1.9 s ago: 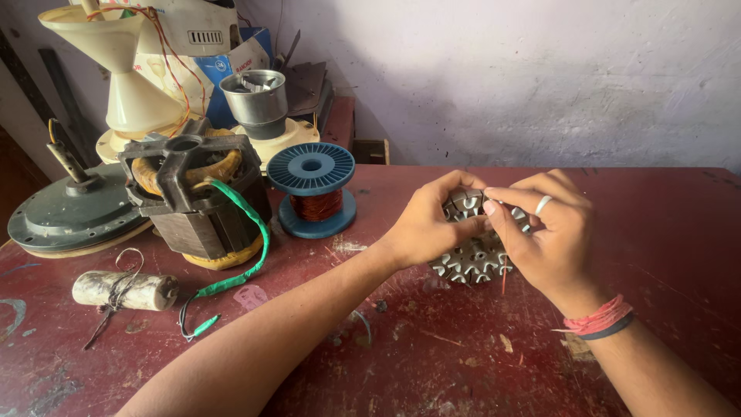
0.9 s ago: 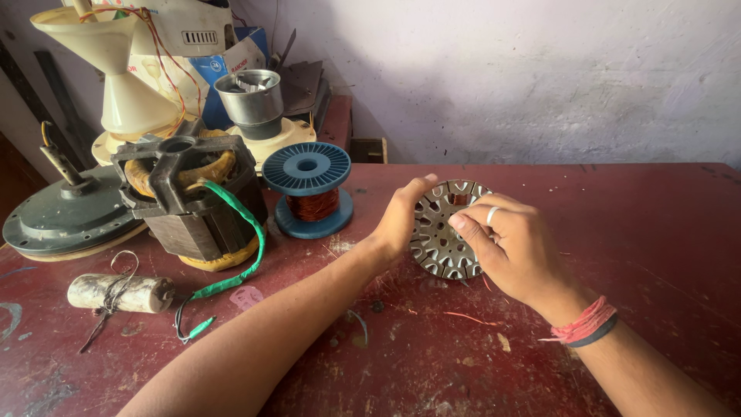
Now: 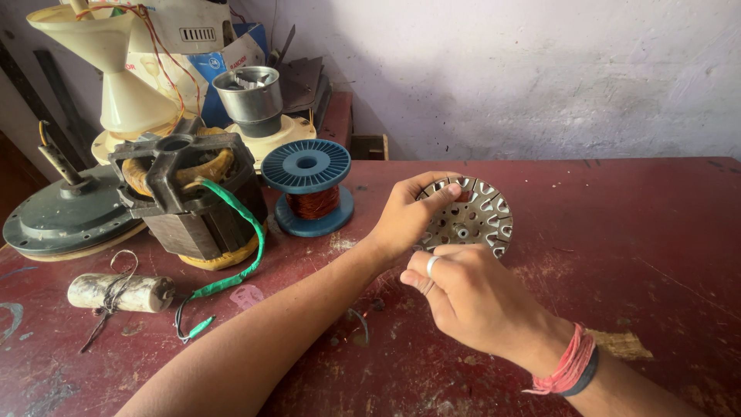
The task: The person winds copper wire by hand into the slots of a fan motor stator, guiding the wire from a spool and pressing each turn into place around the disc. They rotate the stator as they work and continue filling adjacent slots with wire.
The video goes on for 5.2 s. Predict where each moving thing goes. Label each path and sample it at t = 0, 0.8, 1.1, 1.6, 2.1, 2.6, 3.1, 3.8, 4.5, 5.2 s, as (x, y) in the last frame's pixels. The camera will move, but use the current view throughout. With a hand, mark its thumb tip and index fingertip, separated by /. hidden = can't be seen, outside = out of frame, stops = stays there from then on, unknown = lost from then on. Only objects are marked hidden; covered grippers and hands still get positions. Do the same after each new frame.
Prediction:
blue spool of copper wire: (310, 189) (310, 189) (310, 189) (309, 186) (352, 168) (397, 198) (380, 168) (410, 231) (332, 164) (313, 153)
loose strand of copper wire: (368, 310) hidden hidden hidden hidden (455, 380) (426, 375) (398, 370) (471, 356) (532, 233)
left hand: (456, 187)/(463, 182) (448, 187)/(459, 185) (402, 162)/(406, 153) (330, 191)/(320, 164) (331, 171)/(328, 129) (352, 163)/(374, 140) (324, 155)/(337, 127) (319, 154)/(390, 162) (260, 143)/(306, 138) (252, 137)/(274, 125)
right hand: (410, 277)/(416, 283) outside (357, 361)/(388, 356) (398, 253)/(405, 255) (411, 236)/(425, 201) (419, 271)/(433, 202) (407, 267)/(393, 219) (425, 293)/(418, 265) (474, 275)/(461, 292) outside

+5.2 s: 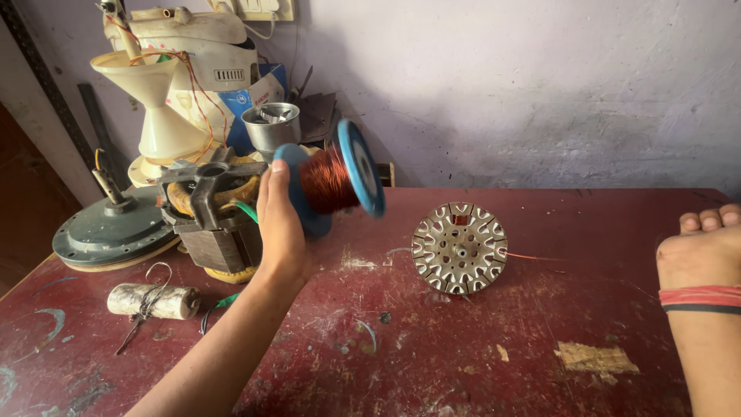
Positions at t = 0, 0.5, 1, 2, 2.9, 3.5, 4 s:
blue spool of copper wire: (328, 180) (314, 162) (343, 195) (329, 222) stops
loose strand of copper wire: (530, 257) hidden hidden (523, 307) (508, 226) (505, 318) (488, 328)
left hand: (274, 165)/(292, 154) (243, 165)/(279, 143) (361, 198)/(348, 149) (337, 222)/(348, 189) (371, 222)/(381, 230) (363, 243)/(338, 254) (450, 334)/(481, 305)
right hand: outside outside/(736, 227) outside/(738, 213) (508, 272)/(519, 256) (521, 286)/(520, 282) outside outside

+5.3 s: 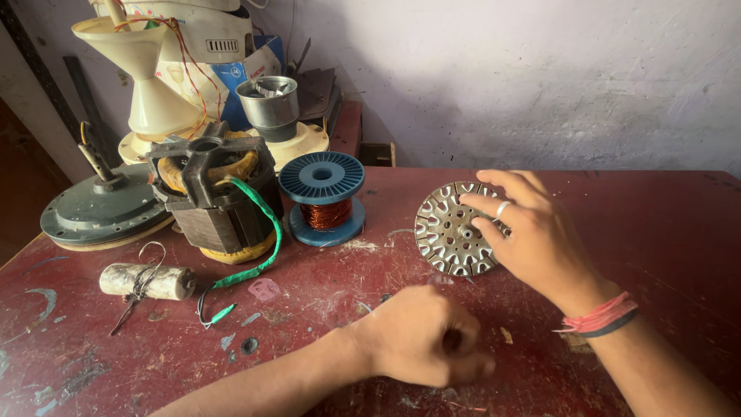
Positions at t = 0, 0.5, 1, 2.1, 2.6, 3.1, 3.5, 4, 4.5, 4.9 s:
loose strand of copper wire: (463, 405) (465, 395) (439, 353) hidden hidden hidden hidden hidden hidden (413, 332)
left hand: (479, 372)/(438, 365) (470, 311)/(466, 255) (448, 260)/(451, 226) (457, 252)/(472, 199) (461, 259)/(470, 194) (456, 233)/(465, 204) (455, 230)/(455, 191) (449, 212)/(451, 213) (452, 226)/(460, 219) (454, 229)/(465, 223)
right hand: (473, 223)/(465, 201) (467, 224)/(455, 208) (471, 212)/(471, 209) (489, 185)/(490, 181) (484, 195)/(482, 180) (475, 199)/(482, 176) (469, 200)/(473, 178) (478, 194)/(467, 191) (475, 196)/(466, 197) (477, 194)/(465, 201)

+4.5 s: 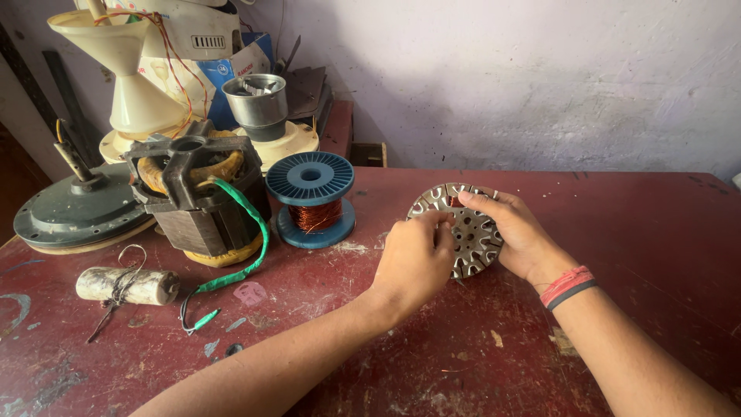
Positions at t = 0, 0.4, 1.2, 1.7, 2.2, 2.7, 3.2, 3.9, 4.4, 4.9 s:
loose strand of copper wire: hidden (403, 334) hidden hidden hidden hidden hidden hidden (352, 416) (412, 286)
left hand: (443, 227)/(450, 221) (445, 230)/(456, 225) (470, 282)/(487, 277) (572, 399)/(603, 407) (557, 383)/(557, 390) (435, 225)/(436, 170) (435, 231)/(428, 177) (434, 231)/(430, 176) (438, 233)/(435, 175) (440, 233)/(436, 175)
right hand: (465, 197)/(456, 198) (468, 195)/(456, 202) (470, 204)/(462, 204) (471, 204)/(463, 203) (467, 205)/(463, 208) (457, 211)/(458, 188) (452, 219)/(446, 206) (452, 224)/(442, 217) (415, 305)/(412, 303) outside

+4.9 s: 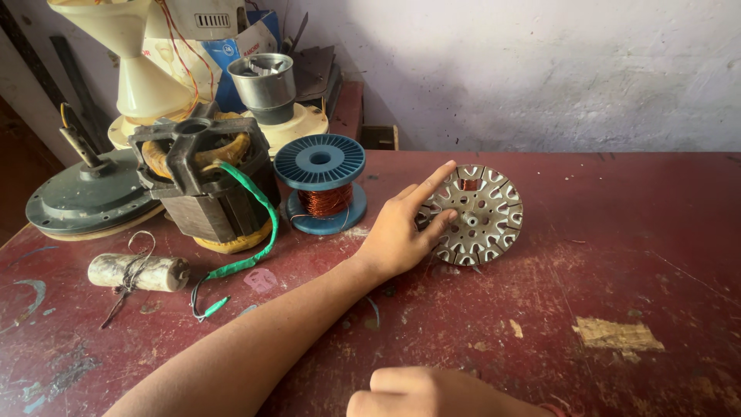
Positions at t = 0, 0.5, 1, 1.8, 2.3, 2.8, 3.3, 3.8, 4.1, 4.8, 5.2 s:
loose strand of copper wire: (426, 273) (413, 284) (398, 286) hidden hidden hidden (398, 344) (399, 331) (396, 313) (479, 354) (460, 317)
left hand: (454, 218)/(451, 158) (454, 218)/(452, 158) (454, 217)/(451, 157) (454, 218)/(451, 158) (455, 218)/(452, 158) (453, 218)/(451, 157) (454, 216)/(449, 157) (456, 217)/(451, 158) (452, 220)/(450, 162) (458, 218)/(478, 187) (458, 219)/(479, 185)
right hand: outside outside outside outside outside (410, 349)/(389, 327) (476, 198)/(464, 182) (464, 200)/(460, 184) (466, 201)/(467, 194) (506, 168)/(518, 164) (485, 180)/(492, 159)

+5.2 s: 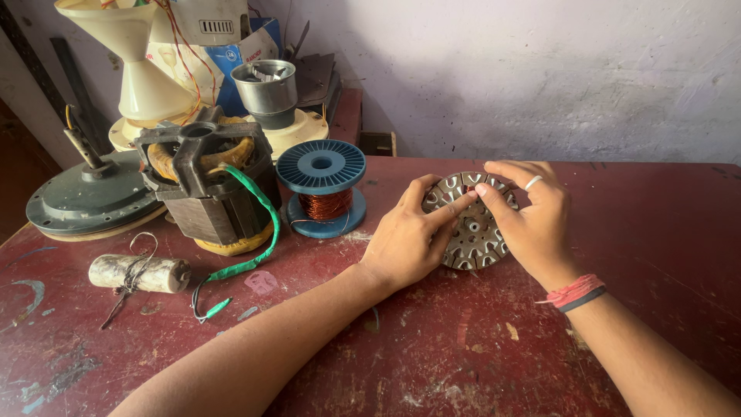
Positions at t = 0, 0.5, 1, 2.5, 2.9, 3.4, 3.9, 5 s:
loose strand of copper wire: (457, 321) (438, 283) (427, 312) (368, 269) (361, 264) (352, 273) (368, 354) (334, 265)
left hand: (455, 225)/(476, 191) (451, 222)/(443, 161) (461, 223)/(470, 190) (467, 296)/(514, 245) (473, 298)/(518, 259) (496, 319)/(554, 288) (470, 227)/(449, 240) (516, 357)/(568, 337)
right hand: (482, 186)/(488, 166) (474, 196)/(475, 170) (481, 201)/(476, 180) (479, 202)/(469, 198) (477, 206)/(471, 196) (477, 208)/(471, 196) (474, 204)/(476, 180) (471, 200)/(471, 179)

